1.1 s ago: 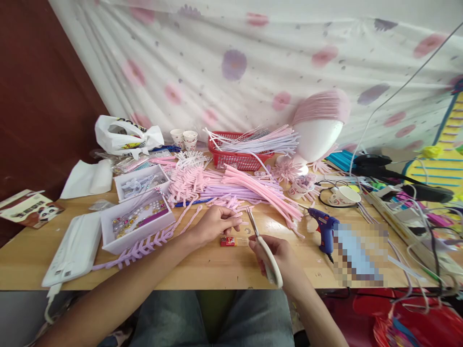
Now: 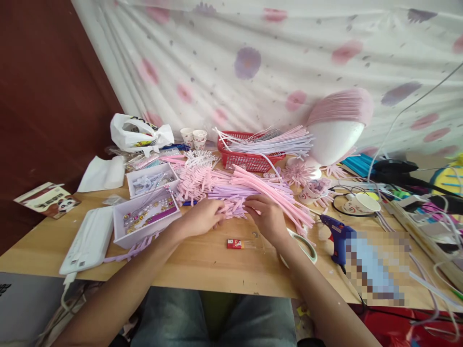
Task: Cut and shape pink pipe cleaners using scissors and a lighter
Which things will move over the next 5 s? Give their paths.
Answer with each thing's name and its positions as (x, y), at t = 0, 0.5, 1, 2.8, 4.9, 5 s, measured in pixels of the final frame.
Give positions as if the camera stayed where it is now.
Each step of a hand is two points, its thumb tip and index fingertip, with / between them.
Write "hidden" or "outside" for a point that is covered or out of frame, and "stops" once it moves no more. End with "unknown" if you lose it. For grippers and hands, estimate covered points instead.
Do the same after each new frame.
right hand: (246, 207)/(241, 209) (241, 213)/(240, 216) (243, 232)/(239, 231) unknown

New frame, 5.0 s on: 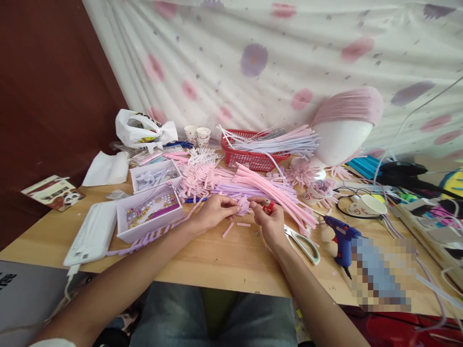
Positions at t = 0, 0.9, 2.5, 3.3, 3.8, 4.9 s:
red lighter: hidden (269, 207) (267, 207) (268, 203) (258, 212) hidden
left hand: (243, 210)/(243, 213) (245, 213)/(241, 216) (245, 207)/(242, 207) (241, 200)/(239, 199) (244, 203)/(240, 201) (246, 205)/(242, 203)

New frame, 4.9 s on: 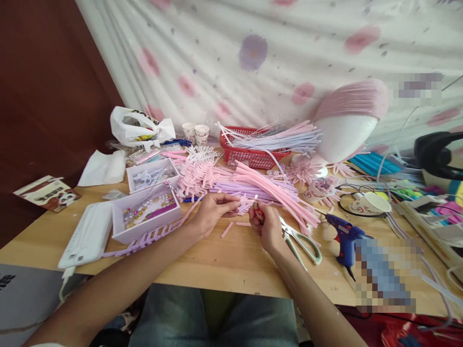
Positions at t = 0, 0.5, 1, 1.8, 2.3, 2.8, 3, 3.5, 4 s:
short pink pipe cleaner piece: (245, 201) (245, 202) (245, 202) (244, 203) (244, 201) (242, 202) (241, 204) (216, 216) hidden
short pink pipe cleaner piece: (226, 229) (226, 229) (226, 229) (226, 229) (226, 229) (226, 229) (226, 229) (226, 229) (230, 218)
left hand: (244, 204)/(241, 202) (244, 205)/(242, 202) (244, 204)/(241, 202) (243, 206)/(239, 203) (244, 204)/(241, 202) (245, 204)/(240, 206) (245, 206)/(241, 205) (209, 218)/(211, 221) (226, 219)/(229, 223)

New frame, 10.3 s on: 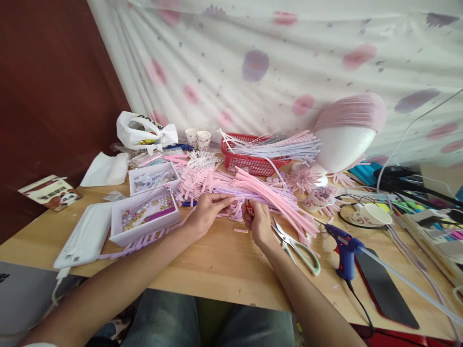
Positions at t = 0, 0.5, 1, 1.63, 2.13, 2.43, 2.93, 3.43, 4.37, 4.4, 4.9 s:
red lighter: (249, 208) hidden hidden (261, 204) (261, 205) (258, 207) (250, 210) (250, 210) (261, 204) (260, 204) (256, 213)
short pink pipe cleaner piece: (238, 198) (238, 198) (239, 198) (237, 197) (238, 198) (238, 197) (239, 198) (239, 198) (239, 199) (239, 199) (225, 192)

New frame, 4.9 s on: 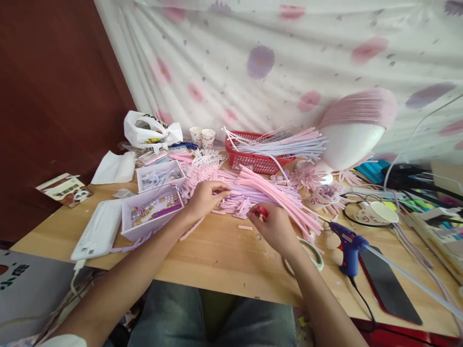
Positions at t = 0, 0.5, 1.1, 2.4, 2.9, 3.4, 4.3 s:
red lighter: (260, 211) (259, 226) (251, 202) (252, 207) (253, 206) (257, 204) (269, 199)
short pink pipe cleaner piece: (245, 227) (243, 212) (240, 194) (241, 197) (241, 197) (242, 197) (245, 202)
right hand: (250, 214)/(253, 220) (255, 224)/(252, 229) (252, 191)/(247, 206) (250, 199)/(251, 210) (251, 197)/(252, 210) (254, 194)/(248, 205) (253, 192)/(252, 196)

